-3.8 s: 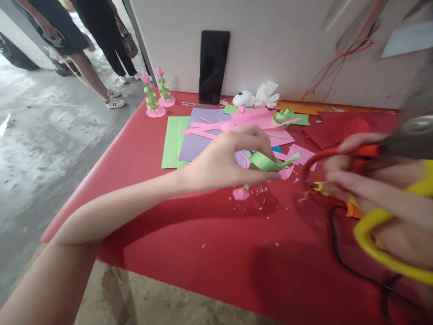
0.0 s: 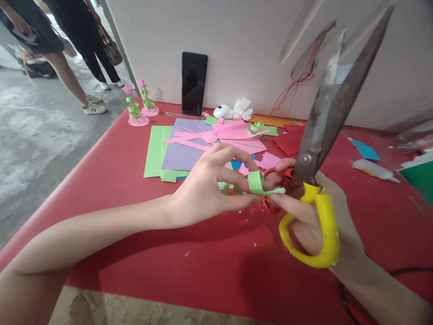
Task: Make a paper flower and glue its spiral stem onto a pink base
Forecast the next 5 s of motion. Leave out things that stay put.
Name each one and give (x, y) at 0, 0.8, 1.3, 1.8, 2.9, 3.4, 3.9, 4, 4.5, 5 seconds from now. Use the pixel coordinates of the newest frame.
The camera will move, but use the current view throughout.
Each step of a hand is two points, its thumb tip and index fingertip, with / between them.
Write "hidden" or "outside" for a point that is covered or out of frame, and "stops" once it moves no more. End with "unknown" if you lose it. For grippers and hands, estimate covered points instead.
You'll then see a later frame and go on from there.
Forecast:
pink paper flower with green spiral stem: (249, 184) (259, 203) (254, 207) (245, 172) (232, 150) (236, 149) (250, 186) (252, 189) (244, 184) (246, 182)
large scissors with yellow and red handles: (309, 167) (315, 158) (301, 165) hidden (291, 183) (343, 173) (320, 171) (324, 170) (329, 151) (302, 158)
left hand: (257, 194)/(248, 203) (274, 197)/(273, 201) (271, 210)/(265, 194) (260, 176)/(261, 150) (245, 154)/(238, 130) (246, 152)/(244, 136) (252, 193)/(256, 175) (255, 199)/(261, 174) (245, 189)/(253, 179) (245, 186)/(257, 182)
right hand: (265, 191)/(272, 170) (280, 179)/(274, 160) (269, 184)/(265, 169) unknown

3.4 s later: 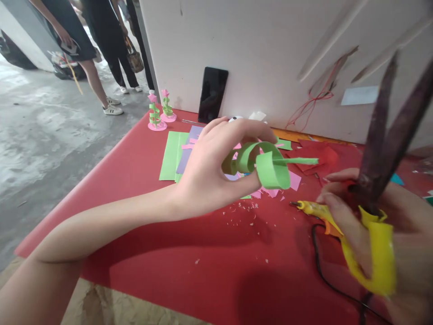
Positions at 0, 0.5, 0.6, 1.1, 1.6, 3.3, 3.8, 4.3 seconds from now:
pink paper flower with green spiral stem: (262, 164) (269, 200) (270, 203) (261, 197) (265, 195) (276, 198) (274, 203) (266, 211)
large scissors with yellow and red handles: (370, 197) (345, 193) (349, 192) (353, 172) (318, 175) (292, 179) stops
left hand: (273, 168)/(272, 153) (271, 208)/(276, 190) (275, 214)/(281, 189) (262, 202)/(270, 193) (263, 200)/(275, 197) (277, 191)/(276, 201) (276, 195)/(289, 214) (277, 196)/(278, 211)
right hand: (317, 192)/(324, 180) (285, 202)/(300, 186) (287, 200)/(303, 186) (306, 178)/(315, 167) (314, 168)/(312, 166) (292, 193)/(281, 190) (300, 195)/(293, 198) (289, 195)/(287, 188)

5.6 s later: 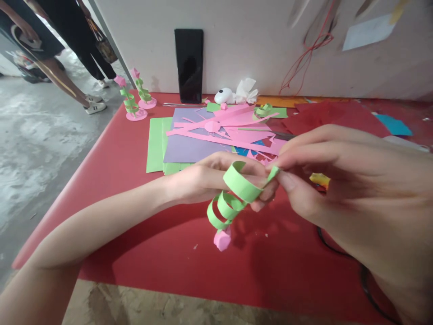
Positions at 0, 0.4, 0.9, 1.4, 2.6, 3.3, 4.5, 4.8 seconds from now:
pink paper flower with green spiral stem: (234, 199) (227, 198) (226, 196) (212, 168) (258, 125) (333, 94) (318, 116) (330, 116)
left hand: (266, 183)/(266, 197) (261, 190)/(259, 201) (257, 192)/(252, 204) (239, 155)/(255, 150) (251, 152)/(260, 170) (267, 162)/(278, 168) (251, 161)/(266, 170) (266, 164)/(273, 172)
right hand: (283, 168)/(275, 177) (274, 165)/(267, 169) (290, 157)/(276, 156) (277, 141)/(278, 149) (254, 160)/(257, 161) (280, 143)/(284, 135) (277, 155)/(294, 154) (279, 156)/(296, 153)

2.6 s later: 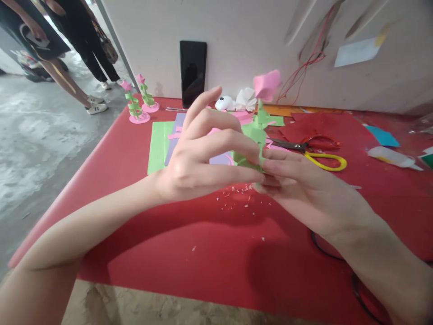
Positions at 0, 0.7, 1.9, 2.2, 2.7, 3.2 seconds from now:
pink paper flower with green spiral stem: (256, 134) (321, 111) (309, 128) (318, 130) (305, 135) (299, 132)
left hand: (249, 158)/(258, 175) (264, 168)/(273, 173) (249, 166)/(263, 175) (263, 169)/(269, 177) (251, 165)/(251, 178) (244, 155)/(254, 170)
right hand: (253, 165)/(255, 166) (276, 150)/(280, 144) (273, 162)/(288, 161) (275, 163)/(290, 161) (266, 163)/(279, 163) (271, 147)/(280, 164)

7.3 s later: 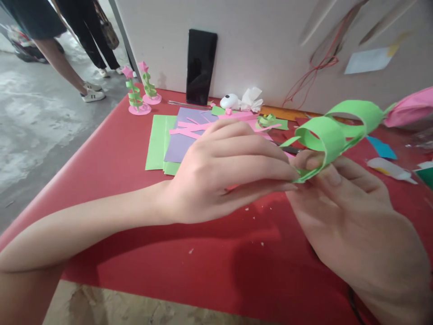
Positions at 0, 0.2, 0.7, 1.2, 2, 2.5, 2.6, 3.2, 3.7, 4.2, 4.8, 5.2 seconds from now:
pink paper flower with green spiral stem: (346, 128) (344, 127) (356, 132) (376, 153) (348, 126) (340, 127) (365, 124) (351, 134) (318, 144) (332, 132) (275, 142) (245, 153)
left hand: (297, 185)/(290, 189) (298, 183)/(292, 184) (304, 193)/(293, 189) (305, 199)/(287, 204) (295, 183)/(288, 194) (283, 181)/(292, 190) (280, 178)/(290, 179) (290, 184)/(286, 187) (293, 191)/(285, 205) (290, 184)/(275, 189) (253, 135)/(253, 118) (250, 129)/(241, 135)
right hand: (313, 166)/(311, 169) (313, 163)/(308, 157) (302, 164)/(310, 159) (307, 174)/(323, 177) (308, 151)/(311, 158) (298, 156)/(295, 168) (301, 158)/(303, 164) (300, 167)/(297, 178) (288, 170)/(291, 187) (290, 164)/(292, 176) (261, 165)/(260, 174) (253, 171)/(255, 176)

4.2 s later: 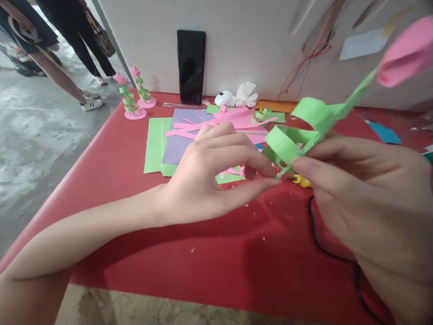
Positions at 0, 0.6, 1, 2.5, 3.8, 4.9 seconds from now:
pink paper flower with green spiral stem: (318, 123) (266, 137) (239, 149) (249, 134) (262, 108) (266, 119)
large scissors with yellow and red handles: (330, 142) (330, 142) (330, 142) (307, 146) (316, 184) (318, 187)
left hand: (281, 178)/(268, 184) (244, 132)/(244, 114) (240, 125)/(233, 132) (232, 133)/(229, 123) (235, 119)/(231, 104) (239, 129)/(236, 115)
right hand: (281, 158)/(283, 170) (254, 160)/(254, 170) (248, 167)/(251, 172) (305, 142)/(306, 137) (291, 185)/(280, 188) (289, 186)/(280, 186)

